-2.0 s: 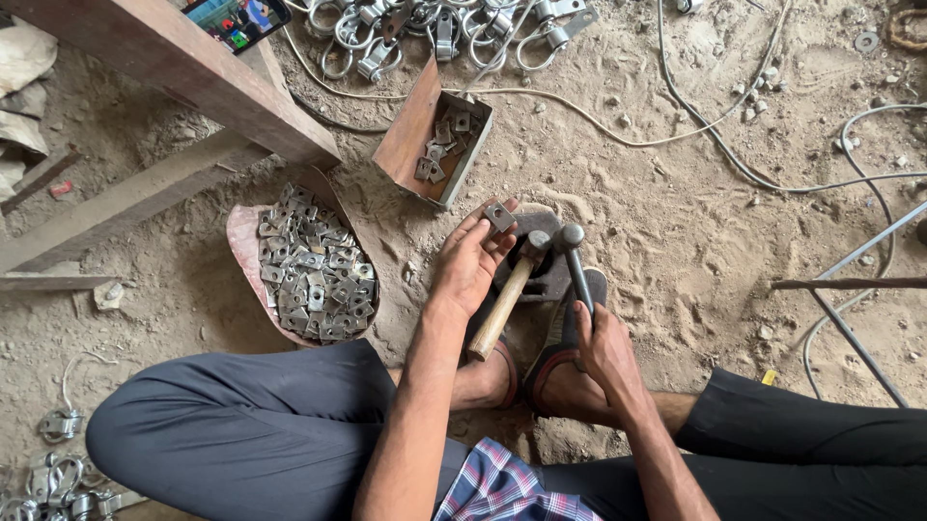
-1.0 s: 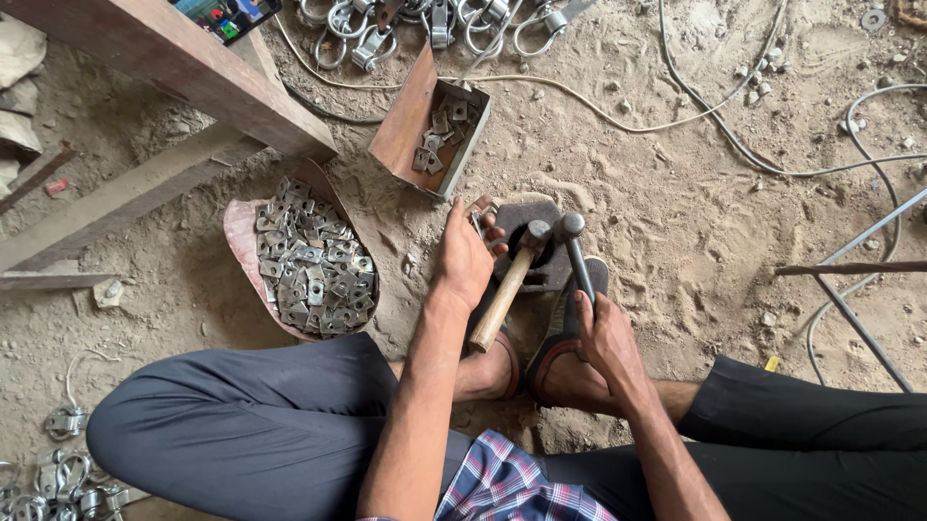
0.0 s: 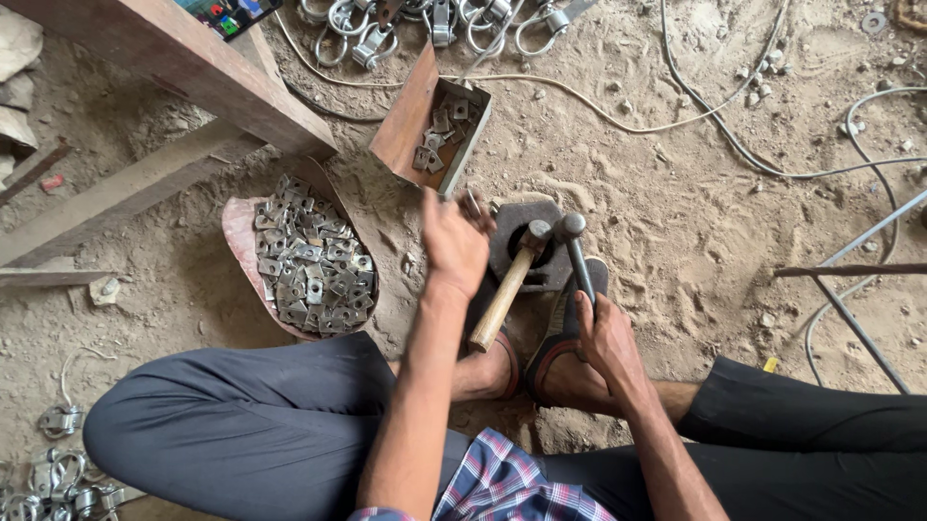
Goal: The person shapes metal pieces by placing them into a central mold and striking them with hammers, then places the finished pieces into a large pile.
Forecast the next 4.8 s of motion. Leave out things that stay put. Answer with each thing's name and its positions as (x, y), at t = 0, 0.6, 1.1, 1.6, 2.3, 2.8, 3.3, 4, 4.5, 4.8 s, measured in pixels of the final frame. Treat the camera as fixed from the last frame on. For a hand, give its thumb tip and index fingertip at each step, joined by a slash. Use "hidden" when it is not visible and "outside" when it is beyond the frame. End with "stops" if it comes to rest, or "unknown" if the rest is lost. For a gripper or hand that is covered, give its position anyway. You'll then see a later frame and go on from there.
left hand: (424, 185)/(473, 183) (435, 332)/(428, 279) (236, 520)/(195, 519) outside (169, 519)/(187, 460) (388, 278)/(379, 268) (314, 225)/(304, 215) (301, 221)/(308, 227) (277, 208)/(288, 221) (282, 221)/(276, 204)
right hand: (583, 296)/(581, 314) (584, 294)/(591, 315) (589, 298)/(587, 317) (585, 296)/(590, 317) (583, 289)/(587, 308) (581, 298)/(588, 312) (585, 296)/(596, 302) (585, 299)/(588, 309) stops

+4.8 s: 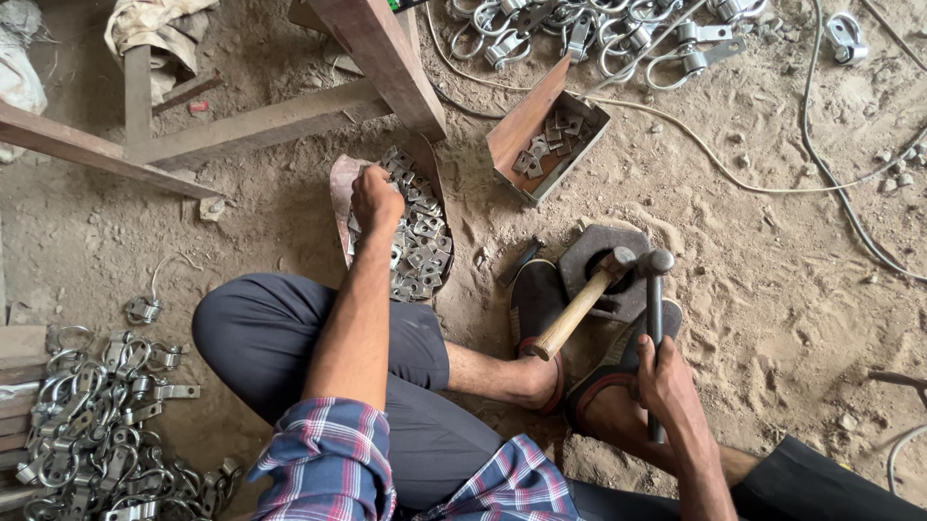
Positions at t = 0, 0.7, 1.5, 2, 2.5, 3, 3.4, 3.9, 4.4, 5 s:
wooden-handled hammer: (581, 305) (581, 305) (581, 305) (581, 305) (581, 305) (581, 305) (581, 305) (583, 307) (586, 310) (595, 342)
small metal bracket with a hole: hidden (469, 155) (566, 235) (587, 233) (600, 240) stops
left hand: (385, 194)/(385, 179) (458, 161)/(468, 147) (559, 236)/(560, 228) (580, 230)/(578, 233) (593, 258)/(597, 225) (603, 261)/(602, 232) (591, 256)/(569, 243) (603, 319)/(585, 326) (603, 324)/(583, 324) (607, 361)/(590, 352)

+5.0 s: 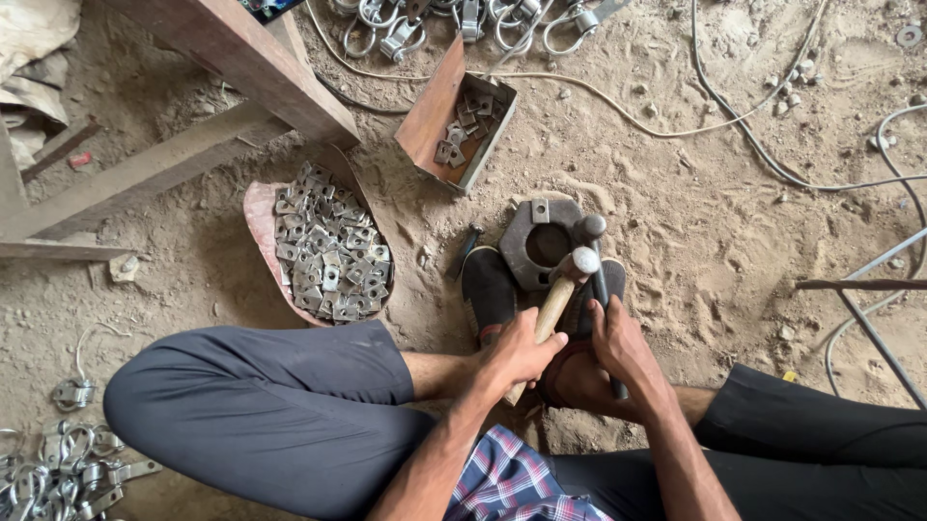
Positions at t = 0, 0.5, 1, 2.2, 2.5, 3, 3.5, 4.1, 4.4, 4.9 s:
metal-handled hammer: (600, 279) (598, 281) (600, 282) (591, 276) (594, 280) (588, 279) (593, 280) (682, 240) (703, 274) (603, 253)
wooden-handled hammer: (549, 320) (548, 321) (543, 315) (522, 279) (494, 248) (508, 259) (513, 261) (524, 256) (527, 253) (519, 252)
left hand: (565, 334)/(548, 327) (567, 335)/(552, 332) (560, 336)/(531, 328) (541, 287)/(522, 297) (519, 249)/(502, 272) (530, 268)/(508, 282) (534, 268)/(511, 279) (536, 262)/(511, 264) stops
right hand: (596, 310)/(601, 316) (593, 311)/(599, 311) (596, 308)/(599, 309) (589, 306)/(595, 312) (589, 307)/(597, 321) (588, 312)/(591, 320) (589, 310)/(597, 316) (674, 300)/(645, 295) (672, 292)/(642, 292) (618, 289)/(610, 313)

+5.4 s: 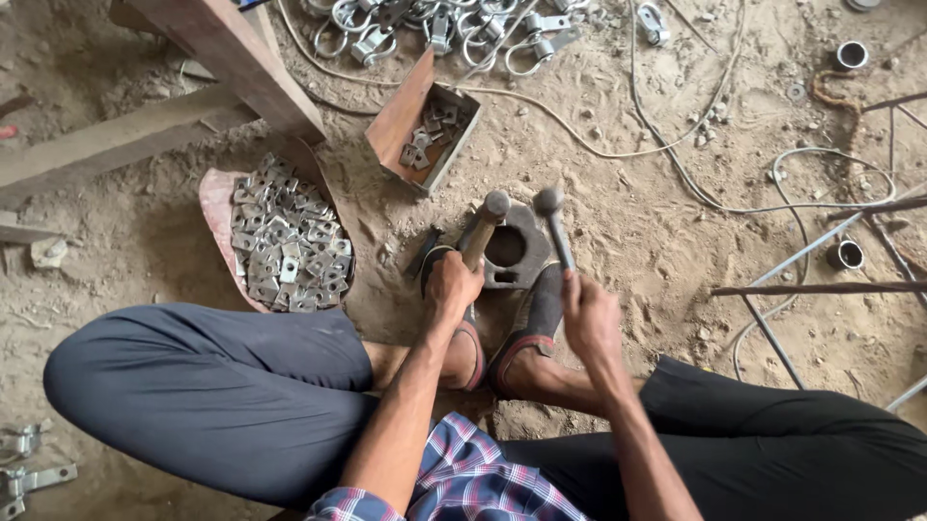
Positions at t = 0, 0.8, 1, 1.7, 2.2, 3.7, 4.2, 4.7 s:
metal-handled hammer: (561, 246) (551, 251) (551, 262) (545, 254) (571, 232) (563, 260) (601, 229) (537, 238)
wooden-handled hammer: (472, 250) (474, 247) (473, 250) (482, 248) (489, 242) (480, 248) (488, 247) (489, 249)
right hand: (570, 275)/(562, 298) (569, 279)/(559, 306) (562, 283)/(556, 310) (557, 280)/(554, 286) (580, 253)/(582, 275) (574, 278)/(568, 307) (605, 266)/(590, 303) (542, 262)/(542, 281)

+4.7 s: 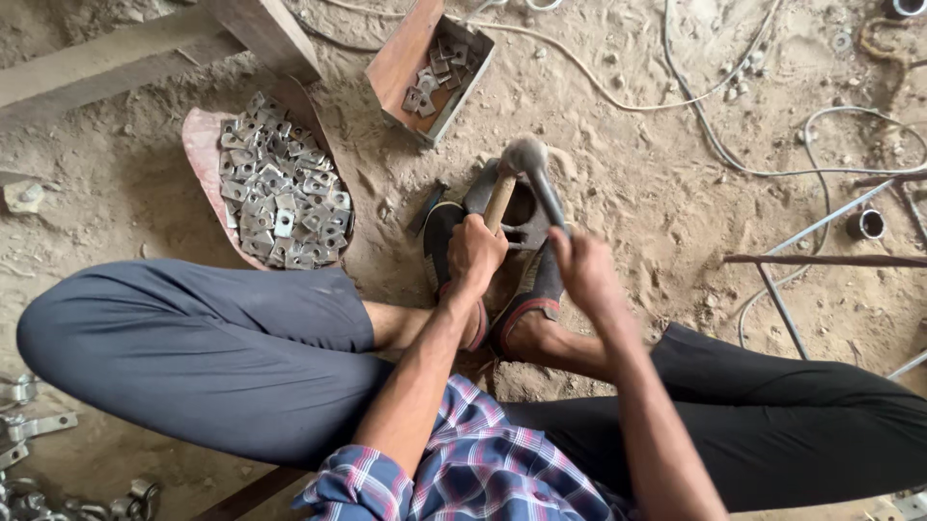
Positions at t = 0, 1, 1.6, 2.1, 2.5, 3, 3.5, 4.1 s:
metal-handled hammer: (549, 203) (555, 229) (545, 227) (607, 154) (549, 194) (581, 192) (573, 125) (542, 110)
wooden-handled hammer: (494, 211) (473, 202) (481, 210) (486, 210) (489, 206) (481, 200) (490, 199) (484, 206)
left hand: (501, 228)/(485, 232) (487, 211)/(464, 223) (491, 221)/(473, 230) (492, 225)/(476, 229) (496, 224)/(481, 226) (487, 218)/(471, 222) (498, 210)/(483, 224) (494, 210)/(487, 226)
right hand: (554, 230)/(551, 249) (564, 251)/(557, 289) (556, 252)/(555, 293) (610, 219)/(583, 253) (560, 228)/(558, 267) (589, 228)/(600, 208) (589, 142)/(582, 132) (562, 118)/(547, 116)

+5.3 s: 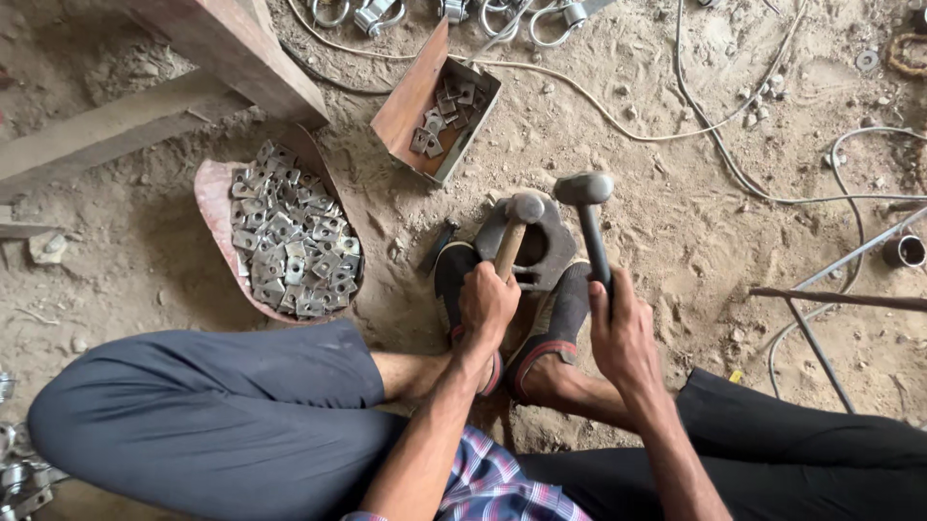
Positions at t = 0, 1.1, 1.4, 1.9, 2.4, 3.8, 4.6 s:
metal-handled hammer: (594, 243) (582, 276) stops
wooden-handled hammer: (505, 258) (509, 286) (501, 284) (495, 291) stops
left hand: (511, 272)/(497, 279) (511, 305)/(491, 305) (509, 306)/(485, 298) (512, 240)/(503, 230) (513, 231)/(522, 200) (501, 226)/(502, 204) (515, 231)/(508, 199)
right hand: (599, 288)/(597, 286) (578, 308)/(591, 307) (576, 311)/(589, 309) stops

